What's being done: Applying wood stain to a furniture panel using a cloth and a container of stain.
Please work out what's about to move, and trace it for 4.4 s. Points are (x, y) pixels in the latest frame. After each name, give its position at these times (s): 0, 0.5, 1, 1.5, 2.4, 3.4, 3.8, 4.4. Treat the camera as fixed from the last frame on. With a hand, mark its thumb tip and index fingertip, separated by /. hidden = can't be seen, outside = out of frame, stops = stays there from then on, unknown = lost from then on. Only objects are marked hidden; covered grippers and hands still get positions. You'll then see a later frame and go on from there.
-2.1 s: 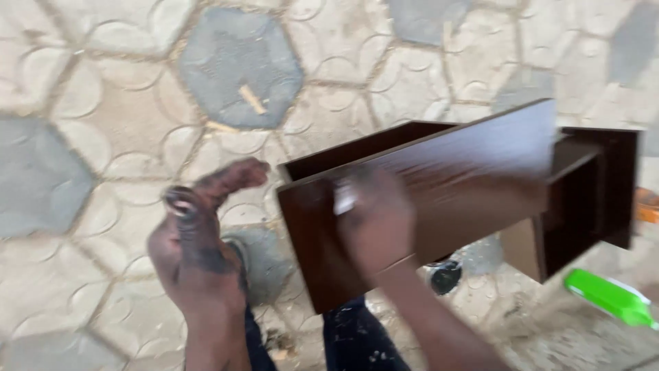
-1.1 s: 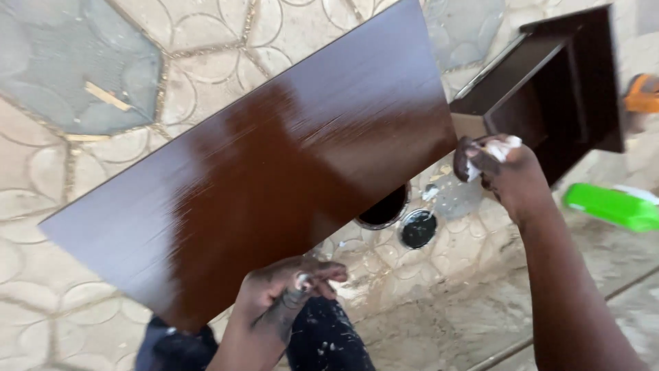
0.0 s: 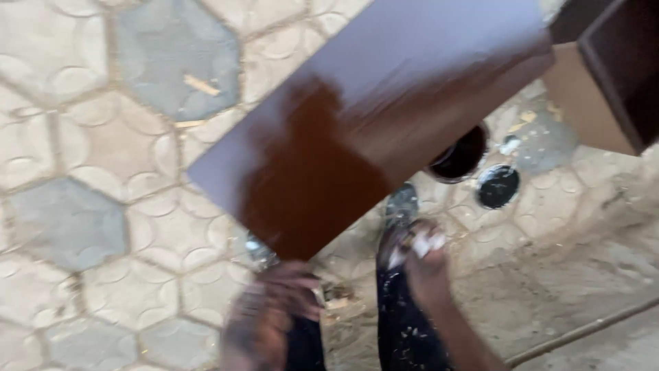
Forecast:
stain-soaked white cloth pad: (415, 243) (456, 138) (462, 145) (468, 153) (463, 156) (460, 140) (461, 145) (464, 153)
left hand: (261, 281)/(301, 269) (410, 248)/(416, 235) (414, 224)/(410, 214) (405, 216)/(412, 204) (413, 218)/(423, 211) (420, 217)/(428, 214) (415, 214)/(428, 211) (413, 212)/(425, 208)
right hand: (399, 246)/(415, 231) (450, 133)/(454, 135) (449, 130)/(445, 133) (476, 149)/(469, 143) (471, 157)/(465, 155) (455, 139)/(461, 144) (448, 129)/(447, 134) (472, 140)/(465, 140)

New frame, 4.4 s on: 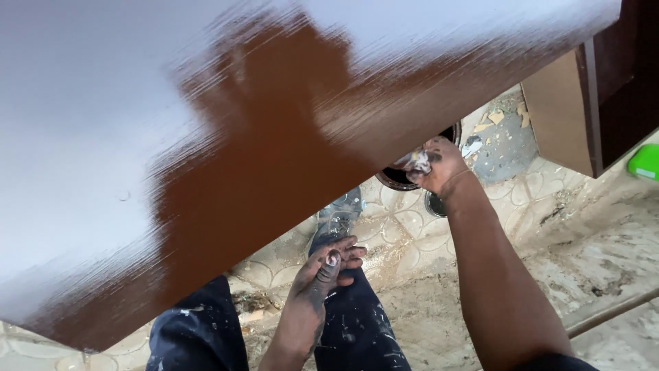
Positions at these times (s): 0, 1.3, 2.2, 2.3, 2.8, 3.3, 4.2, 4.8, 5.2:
stain-soaked white cloth pad: (414, 162) (407, 171) (362, 158) (328, 188) (168, 301) (567, 29) outside outside outside
left hand: (335, 249)/(355, 237) (322, 262)/(336, 246) outside outside outside outside outside unknown
right hand: (426, 147)/(418, 146) (414, 145)/(405, 151) (333, 176)/(359, 156) (337, 197)/(345, 182) (187, 314)/(163, 270) (550, 28)/(578, 22) outside outside outside

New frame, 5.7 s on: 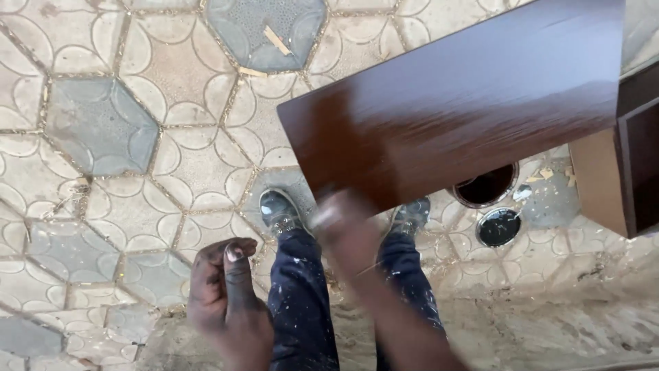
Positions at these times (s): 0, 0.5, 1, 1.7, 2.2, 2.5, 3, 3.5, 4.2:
stain-soaked white cloth pad: (328, 212) (389, 253) (477, 179) (474, 185) (472, 189) (472, 187) (487, 213) (449, 137) (347, 188)
left hand: (232, 250)/(248, 247) (309, 279)/(318, 271) (439, 271)/(433, 244) (444, 240)/(433, 219) (443, 238)/(434, 219) (440, 239)/(435, 221) (416, 273)/(421, 257) (364, 272)/(371, 256) (290, 267)/(294, 247)
right hand: (342, 218)/(334, 215) (381, 250)/(388, 242) (472, 176)/(481, 177) (480, 160)/(472, 166) (472, 168)/(461, 174) (466, 168)/(461, 169) (496, 208)/(486, 194) (445, 140)/(451, 137) (352, 190)/(351, 187)

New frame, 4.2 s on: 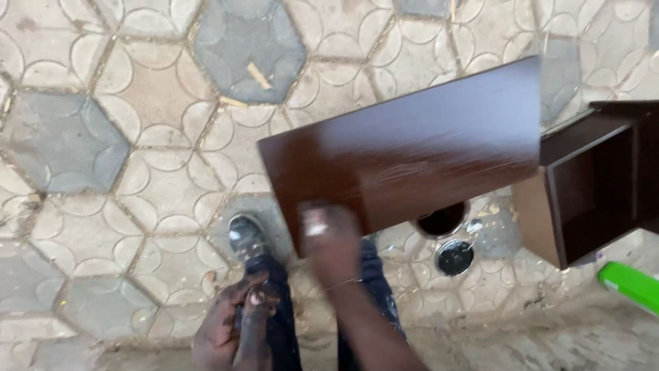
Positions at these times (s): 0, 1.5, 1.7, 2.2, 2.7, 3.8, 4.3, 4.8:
stain-soaked white cloth pad: (314, 220) (454, 167) (267, 227) (526, 127) (256, 212) hidden (424, 218) (418, 225)
left hand: (255, 297)/(260, 277) (286, 258)/(289, 248) (254, 266)/(258, 249) (297, 250)/(303, 237) (236, 271)/(242, 255) (430, 275)/(420, 252) (429, 276)/(420, 257) (422, 278)/(413, 260)
right hand: (318, 222)/(317, 219) (449, 163)/(453, 165) (277, 220)/(275, 220) (513, 141)/(515, 133) (264, 207)/(262, 201) (427, 202)/(428, 200) (430, 208)/(426, 207) (420, 208)/(418, 212)

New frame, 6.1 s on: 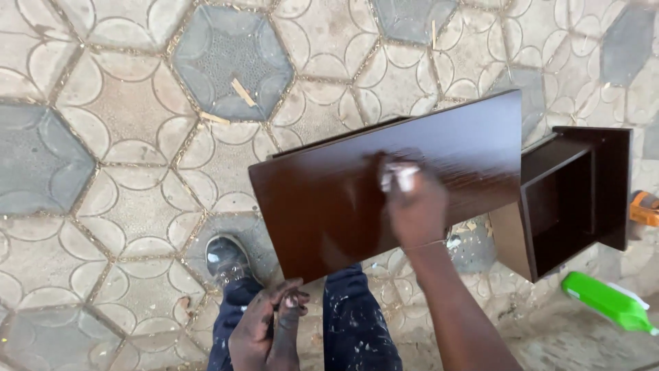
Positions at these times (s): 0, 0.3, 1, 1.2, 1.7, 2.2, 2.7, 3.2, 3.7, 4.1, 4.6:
stain-soaked white cloth pad: (397, 175) (359, 194) (508, 150) (380, 185) (360, 201) (530, 139) (198, 226) (542, 118) (269, 191) (313, 277) (417, 233)
left hand: (289, 294)/(301, 280) (294, 304)/(302, 290) (330, 289)/(334, 275) (248, 300)/(260, 279) (263, 308)/(276, 287) (360, 275)/(367, 267) (271, 328)/(287, 306) (372, 275)/(381, 271) (311, 321)/(330, 301) (317, 367)/(329, 344) (420, 318)/(412, 291)
right hand: (396, 177)/(399, 187) (364, 193)/(366, 191) (501, 150)/(512, 150) (382, 193)/(381, 191) (361, 199)/(360, 195) (528, 144)/(528, 139) (205, 238)/(201, 217) (545, 125)/(542, 113) (277, 197)/(275, 191) (297, 276)/(314, 259) (415, 230)/(416, 228)

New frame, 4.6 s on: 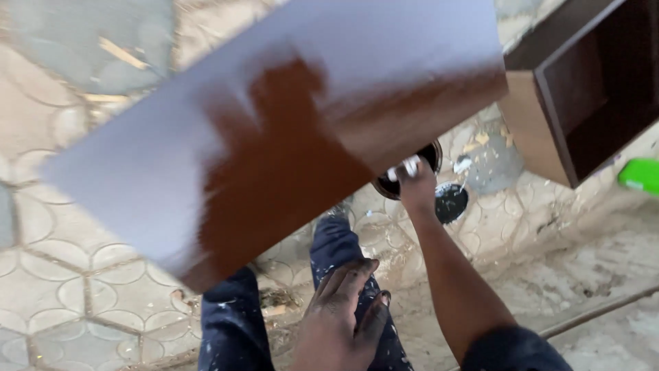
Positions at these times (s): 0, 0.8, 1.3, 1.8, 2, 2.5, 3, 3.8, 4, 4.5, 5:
stain-soaked white cloth pad: (405, 168) (408, 171) (405, 183) (417, 186) (439, 200) (324, 56) (283, 43) outside (342, 44) (230, 104) outside
left hand: (382, 297)/(375, 258) (389, 280)/(385, 251) (388, 281)/(383, 256) (389, 282)/(388, 256) (375, 286)/(379, 255) (207, 313)/(230, 285) outside/(2, 329) (67, 274)/(108, 239) outside/(22, 265) outside/(18, 298) (79, 308)/(111, 270)
right hand: (400, 165)/(403, 162) (411, 156)/(404, 161) (405, 157)/(402, 170) (416, 174)/(407, 174) (454, 193)/(433, 181) (306, 49)/(316, 63) (278, 36)/(285, 39) outside (350, 40)/(350, 41) (242, 116)/(236, 121) outside

